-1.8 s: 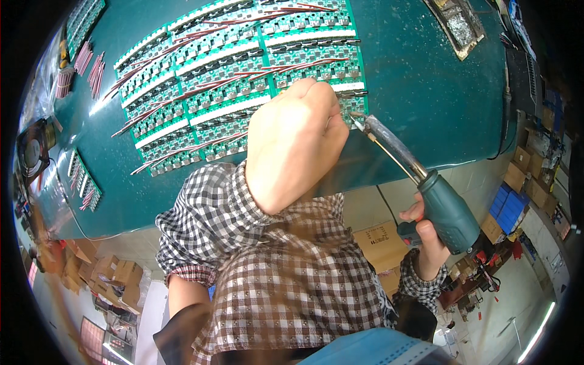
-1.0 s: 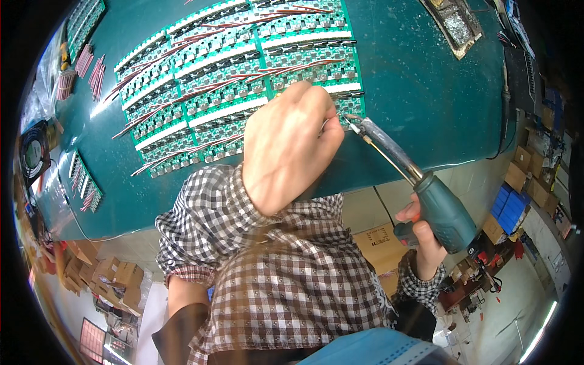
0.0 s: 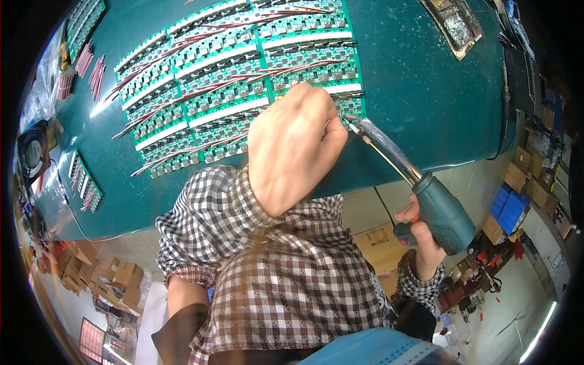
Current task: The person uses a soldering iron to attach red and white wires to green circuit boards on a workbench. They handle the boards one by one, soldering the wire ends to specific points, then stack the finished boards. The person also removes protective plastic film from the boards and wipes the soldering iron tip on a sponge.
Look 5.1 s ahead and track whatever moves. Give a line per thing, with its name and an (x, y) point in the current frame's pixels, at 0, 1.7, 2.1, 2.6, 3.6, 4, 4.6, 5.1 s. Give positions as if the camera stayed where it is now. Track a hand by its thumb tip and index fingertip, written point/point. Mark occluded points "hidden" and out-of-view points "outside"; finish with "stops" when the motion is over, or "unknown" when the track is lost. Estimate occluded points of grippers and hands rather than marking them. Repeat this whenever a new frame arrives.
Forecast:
green soldering gun: (433, 197) (444, 102) (463, 111) (459, 104) (457, 136) (444, 139) (480, 191) (469, 191)
short red and white wire: hidden hidden hidden outside (379, 151) (362, 157) (347, 132) (335, 114)
left hand: (328, 119)/(326, 117) (305, 141)/(323, 96) (230, 60)/(236, 24) outside (351, 162)/(363, 154) (348, 163)/(341, 158) (325, 117)/(324, 116) (332, 111)/(329, 112)
right hand: (412, 226)/(413, 194) (459, 125)/(416, 96) (471, 131)/(435, 104) (470, 124)/(439, 102) (397, 151)/(426, 118) (395, 158)/(414, 128) (472, 221)/(458, 173) (461, 220)/(448, 182)

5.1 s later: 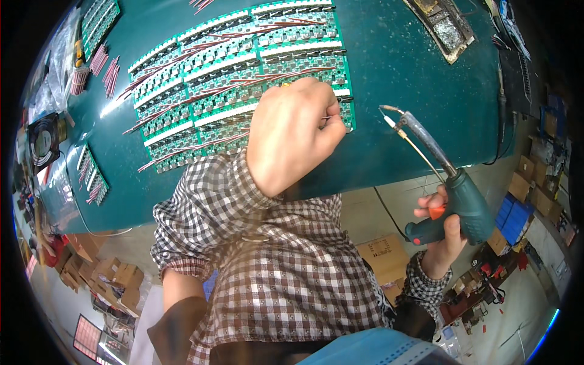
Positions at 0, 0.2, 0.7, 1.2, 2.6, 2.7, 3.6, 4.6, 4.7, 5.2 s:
green soldering gun: (463, 190) (456, 190) (449, 190) (439, 192) (435, 195) (436, 195) (434, 197) (429, 195) (429, 195) (434, 196)
right hand: (454, 218)/(443, 183) (448, 216)/(435, 184) (437, 217)/(428, 186) (417, 220)/(417, 190) (399, 224)/(425, 187) (401, 224)/(427, 186) (412, 223)/(413, 192) stops

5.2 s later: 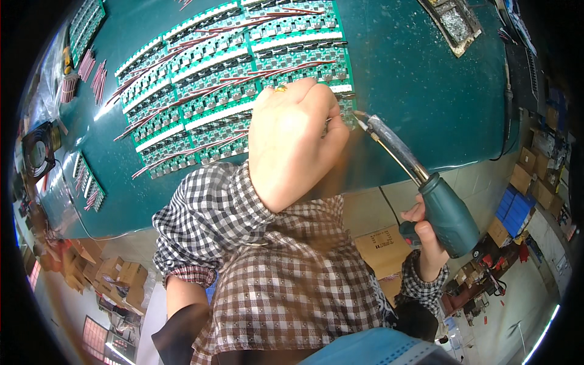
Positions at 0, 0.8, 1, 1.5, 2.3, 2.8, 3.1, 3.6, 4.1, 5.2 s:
green soldering gun: (440, 197) (437, 199) (436, 199) (434, 199) (437, 198) (434, 199) (432, 198) (440, 196) (461, 180) (474, 133)
right hand: (415, 225)/(420, 190) (413, 225)/(418, 192) (414, 223)/(418, 192) (413, 223)/(417, 193) (413, 224)/(418, 191) (412, 223)/(417, 192) (410, 224)/(416, 192) (416, 225)/(417, 191) (451, 205)/(437, 175) (484, 152)/(452, 131)

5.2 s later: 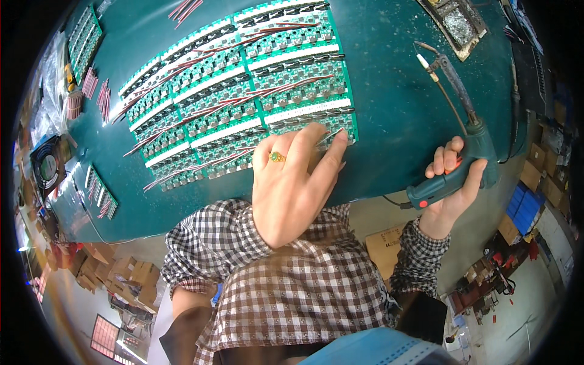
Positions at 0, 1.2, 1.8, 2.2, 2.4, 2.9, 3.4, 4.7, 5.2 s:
green soldering gun: (478, 141) (477, 139) (477, 136) (494, 109) (490, 107) (488, 110) (490, 111) hidden hidden
green circuit board panel with wires: (297, 75) (297, 75) (302, 53) (235, 7) (201, 51) (213, 73) (222, 84) (257, 65) (424, 39)
left hand: (329, 167)/(344, 138) (238, 47)/(230, 14) (295, 3)/outside (101, 51)/(115, 19) (80, 107)/(94, 61) (89, 113)/(102, 69) (94, 114)/(109, 69) (113, 113)/(121, 74) (175, 78)/(162, 62)
right hand: (487, 161)/(456, 140) (487, 154)/(459, 138) (486, 153)/(462, 137) (505, 121)/(484, 106) (503, 112)/(483, 101) (500, 112)/(478, 102) (502, 118)/(468, 124) (420, 40)/(388, 28) (495, 100)/(476, 71)

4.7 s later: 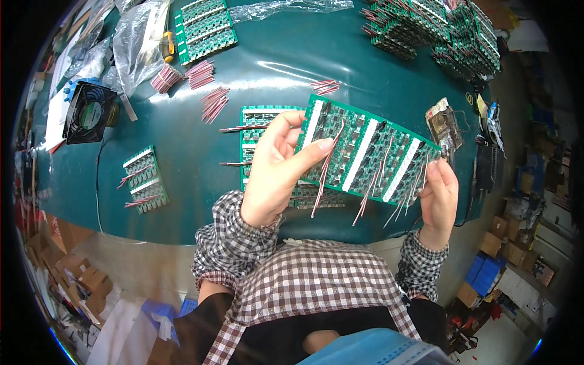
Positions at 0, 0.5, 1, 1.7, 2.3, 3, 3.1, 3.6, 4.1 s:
green circuit board panel with wires: (368, 152) (426, 149) (427, 151) (479, 174) (481, 178) (347, 145) (348, 142) (353, 142) (402, 172)
green circuit board panel with wires: (319, 195) (319, 195) (325, 158) (341, 137) (346, 144) (298, 124) (298, 129) (334, 137) (424, 182)
green circuit board panel with wires: (254, 146) (254, 146) (254, 146) (254, 146) (254, 146) (254, 146) (254, 146) (254, 146) (270, 157)
left hand: (327, 142)/(319, 116) (299, 128)/(294, 110) (318, 121)/(314, 101) (278, 135)/(276, 111) (278, 135)/(278, 116) (277, 139)/(289, 128) (276, 135)/(289, 123) (304, 146)/(308, 124) (269, 131)/(267, 102)
right hand: (434, 164)/(424, 156) (456, 183)/(449, 170) (453, 187)/(447, 172) (469, 194)/(466, 176) (468, 195)/(467, 180) (400, 155)/(393, 159) (400, 152)/(393, 156) (404, 150)/(390, 134) (425, 180)/(417, 165)

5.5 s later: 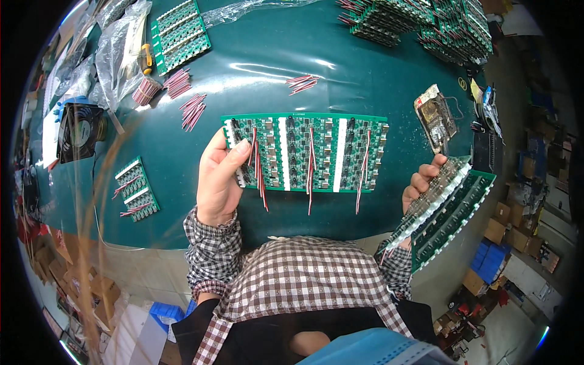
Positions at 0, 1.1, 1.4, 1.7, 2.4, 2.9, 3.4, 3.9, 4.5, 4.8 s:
green circuit board panel with wires: (433, 201) (335, 168) (372, 162) (451, 7) outside outside outside stops
green circuit board panel with wires: (454, 217) (332, 159) (359, 153) (435, 9) outside outside hidden hidden hidden hidden
green circuit board panel with wires: (306, 153) (328, 159) (351, 149) (430, 11) outside outside hidden hidden hidden hidden
green circuit board panel without wires: (181, 36) (181, 36) (181, 36) (181, 36) (181, 36) (181, 36) (181, 36) (190, 36) outside (243, 4)
left hand: (244, 141)/(251, 122) (301, 157)/(295, 136) (351, 98)/(347, 97) outside outside outside (278, 6)/outside (172, 38)/(166, 41) (194, 30)/(188, 37) (194, 25)/(189, 28)
right hand: (456, 187)/(441, 154) (371, 145)/(392, 118) (372, 154)/(372, 97) (457, 2)/outside outside outside outside (213, 39)/(224, 28) (250, 0)/outside (262, 10)/(264, 5)

